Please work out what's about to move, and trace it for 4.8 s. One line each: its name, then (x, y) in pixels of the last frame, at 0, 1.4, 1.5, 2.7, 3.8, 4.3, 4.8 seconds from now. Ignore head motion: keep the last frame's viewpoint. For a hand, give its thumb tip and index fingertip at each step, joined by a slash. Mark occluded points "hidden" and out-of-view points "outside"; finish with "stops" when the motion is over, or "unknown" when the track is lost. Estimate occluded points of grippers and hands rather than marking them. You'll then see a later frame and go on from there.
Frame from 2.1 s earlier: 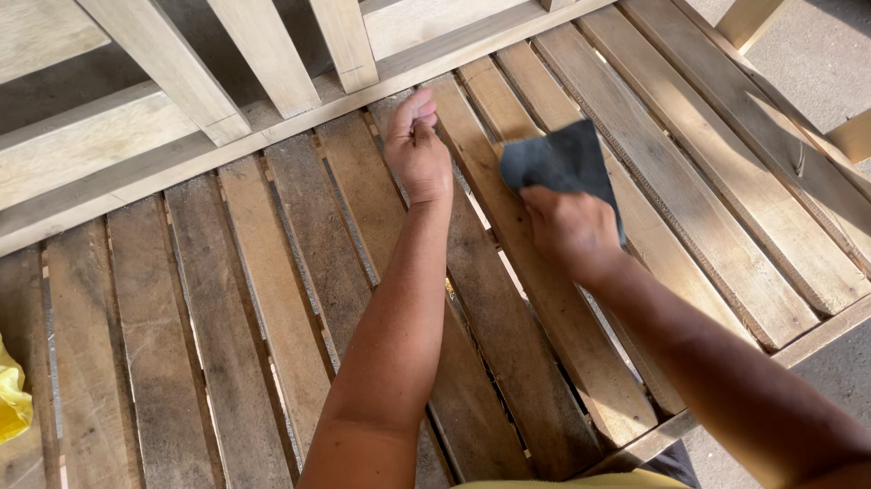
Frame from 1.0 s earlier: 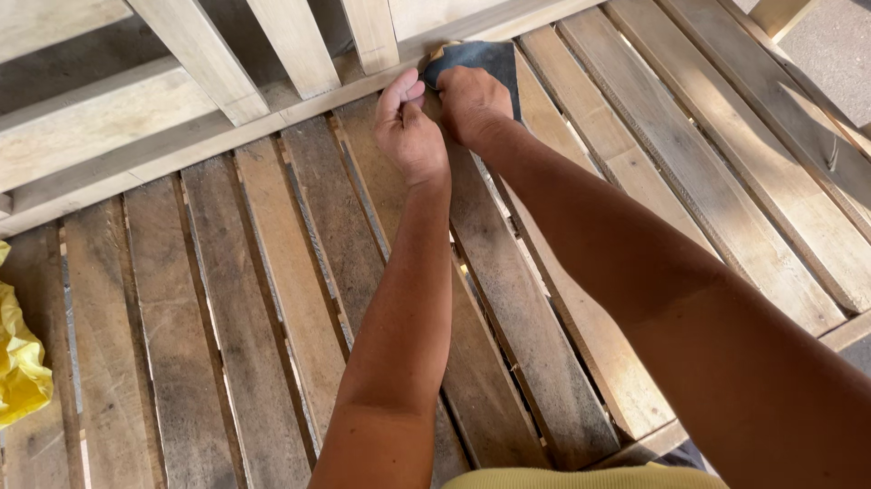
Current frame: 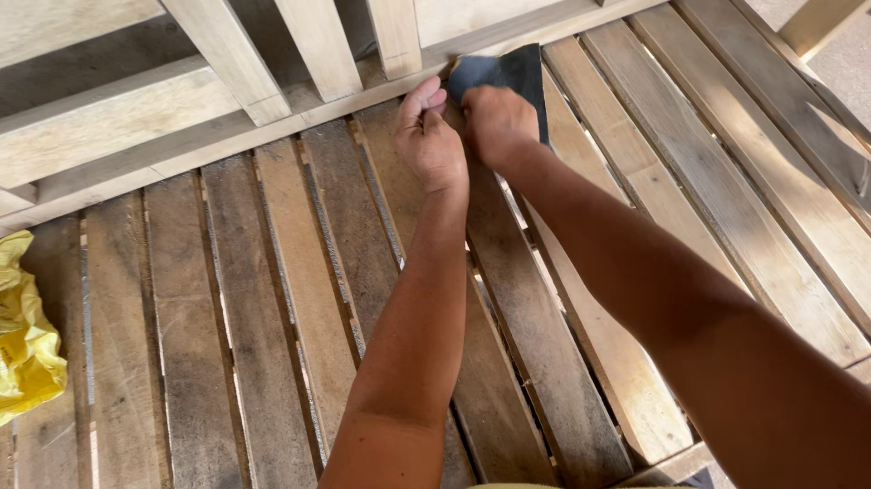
dark gray sandpaper sheet: (504, 90) (498, 81) (496, 77) (497, 82) (502, 89) (544, 169) (605, 300)
right hand: (469, 119)/(468, 114) (466, 103)/(464, 103) (462, 96)/(461, 97) (465, 102)/(464, 102) (467, 109)/(464, 107) (507, 193)/(505, 190) (567, 332)/(559, 322)

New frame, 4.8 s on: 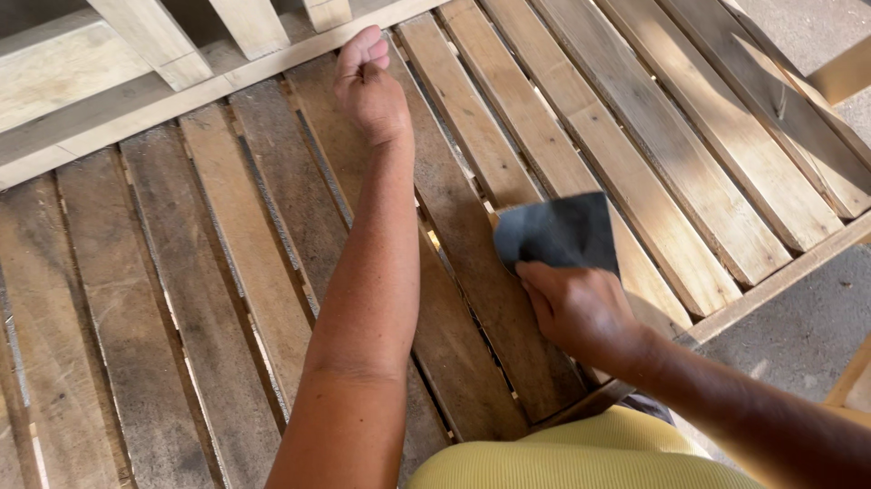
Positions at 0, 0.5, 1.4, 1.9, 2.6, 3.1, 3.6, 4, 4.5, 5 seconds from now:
dark gray sandpaper sheet: (561, 249) (493, 142) (546, 231) (531, 204) (571, 263) (570, 260) (570, 255) (570, 254) (561, 240) (574, 263)
left hand: (369, 58)/(374, 24) (361, 55)/(369, 17) (439, 114)/(459, 101) (434, 108)/(455, 94) (436, 108)/(457, 93) (437, 100)/(458, 87) (440, 102)/(461, 87) (441, 102)/(464, 87) (443, 103)/(464, 92) (446, 108)/(467, 93)
right hand: (528, 283)/(520, 275) (462, 173)/(462, 177) (518, 266)/(509, 269) (504, 236)/(497, 238) (547, 305)/(545, 315) (550, 306)/(538, 305) (552, 296)/(555, 311) (556, 290)/(557, 302) (549, 268)/(530, 276) (562, 326)/(542, 282)

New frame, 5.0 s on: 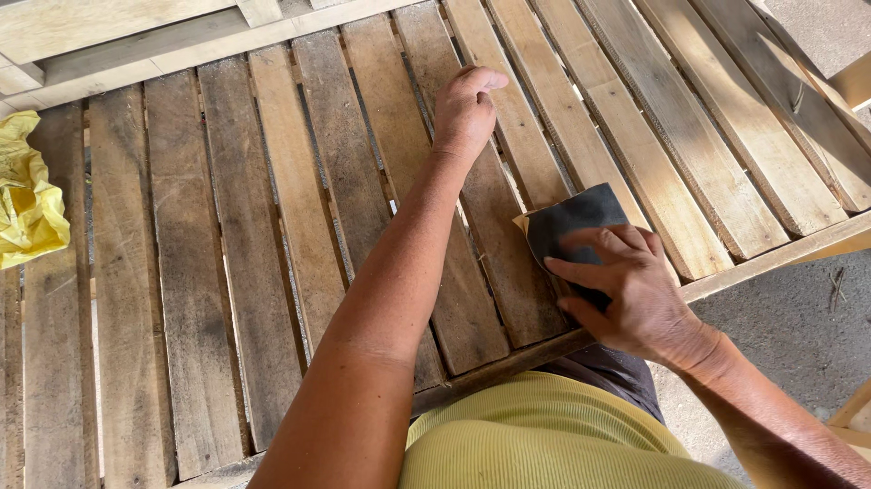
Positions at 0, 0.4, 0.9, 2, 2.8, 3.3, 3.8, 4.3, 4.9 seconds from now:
dark gray sandpaper sheet: (582, 244) (588, 248) (606, 274) (532, 143) (521, 115) (554, 214) (524, 111) (555, 193) (537, 152)
left hand: (482, 92)/(504, 80) (483, 94)/(503, 83) (478, 95)/(497, 86) (473, 96)/(493, 86) (529, 106)/(526, 84) (562, 205)/(551, 169) (534, 99)/(528, 74) (558, 183)/(551, 153) (544, 142)/(538, 115)
right hand: (564, 304)/(550, 260) (566, 342)/(554, 253) (589, 335)/(573, 283) (503, 178)/(491, 148) (510, 156)/(492, 118) (542, 254)/(512, 213) (506, 151)/(494, 134) (535, 235)/(525, 208) (521, 186)/(512, 163)

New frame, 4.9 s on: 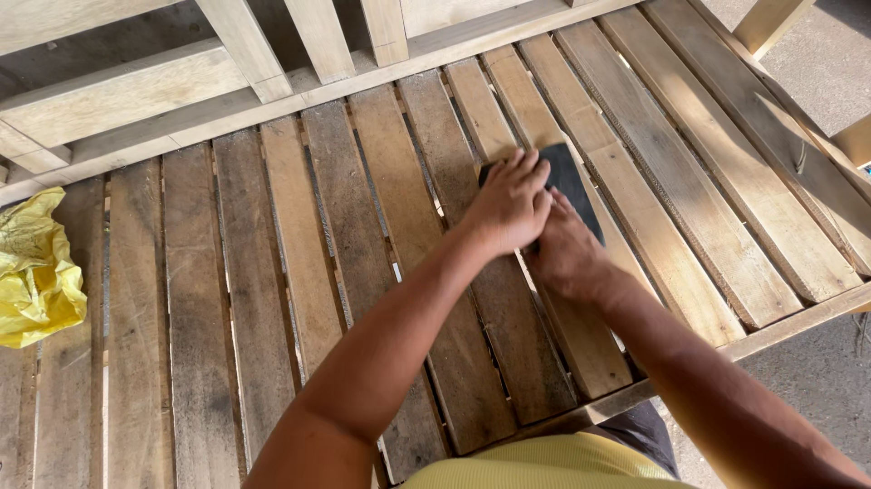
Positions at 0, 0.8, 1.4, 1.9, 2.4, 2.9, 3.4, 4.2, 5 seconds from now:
dark gray sandpaper sheet: (542, 198) (498, 113) (533, 216) (498, 99) (533, 204) (524, 164) (493, 98) (555, 221) (566, 223)
left hand: (548, 189)/(541, 162) (497, 89)/(497, 79) (532, 204)/(525, 175) (497, 72)/(496, 60) (528, 197)/(523, 166) (522, 145)/(515, 130) (495, 75)/(491, 67) (550, 210)/(545, 185) (562, 219)/(556, 189)
right hand: (526, 233)/(517, 209) (470, 139)/(470, 99) (498, 252)/(489, 201) (469, 127)/(469, 91) (500, 247)/(495, 205) (499, 192)/(494, 157) (467, 130)/(467, 103) (533, 252)/(529, 211) (526, 266)/(532, 211)

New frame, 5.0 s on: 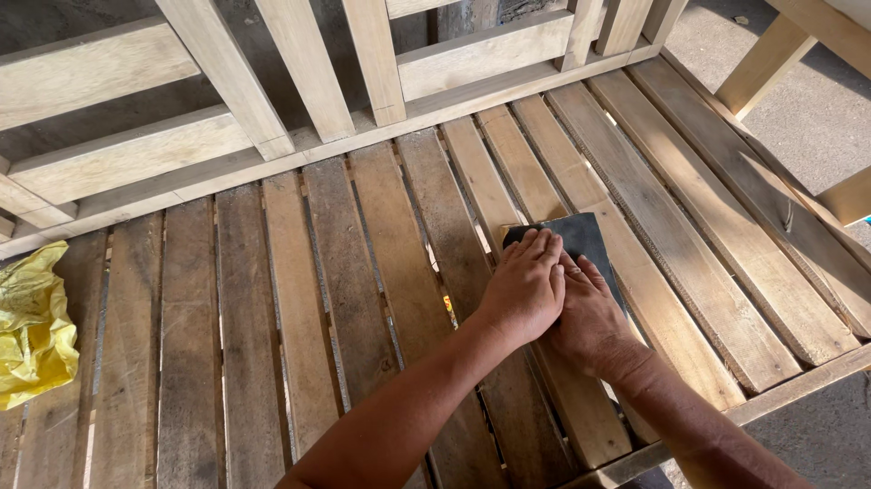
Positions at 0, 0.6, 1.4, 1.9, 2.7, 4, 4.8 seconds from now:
dark gray sandpaper sheet: (562, 269) (524, 205) (517, 216) (494, 172) (488, 177) (562, 246) (568, 231)
left hand: (558, 265)/(552, 235) (513, 198)/(513, 181) (509, 209)/(505, 194) (486, 155)/(484, 148) (481, 159)/(478, 155) (508, 217)/(512, 189) (471, 191)/(456, 161)
right hand: (523, 312)/(528, 256) (491, 250)/(493, 205) (495, 255)/(491, 215) (474, 200)/(472, 168) (470, 204)/(469, 170) (522, 283)/(526, 231) (532, 258)/(530, 222)

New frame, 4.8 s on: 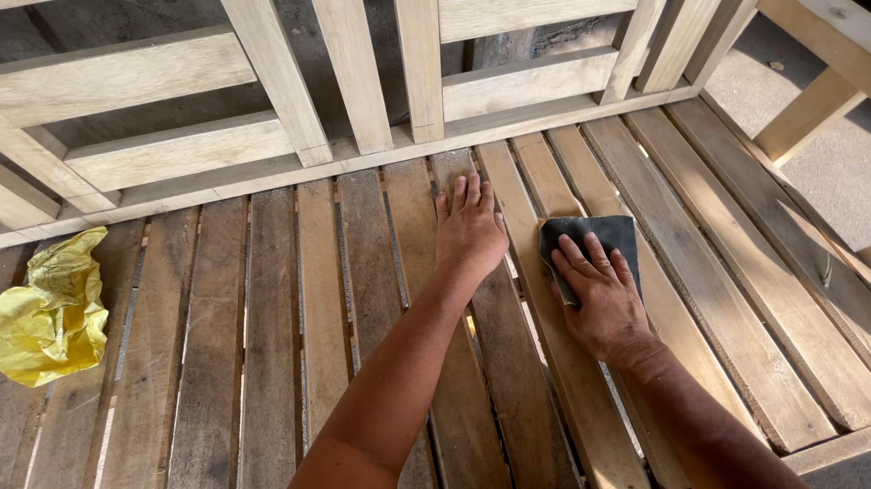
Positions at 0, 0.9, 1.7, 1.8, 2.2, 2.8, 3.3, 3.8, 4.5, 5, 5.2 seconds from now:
dark gray sandpaper sheet: (591, 261) (583, 245) (585, 246) (607, 289) (626, 330) (624, 328) (581, 238) (640, 366) (618, 255) (600, 218) (591, 189)
right hand: (552, 284)/(553, 248) (550, 269)/(550, 238) (553, 272)/(552, 238) (569, 323)/(566, 282) (585, 364)/(582, 330) (586, 358)/(581, 318) (546, 259)/(545, 229) (601, 401)/(596, 345) (582, 280)/(585, 242) (569, 238)/(568, 209) (558, 205)/(562, 176)

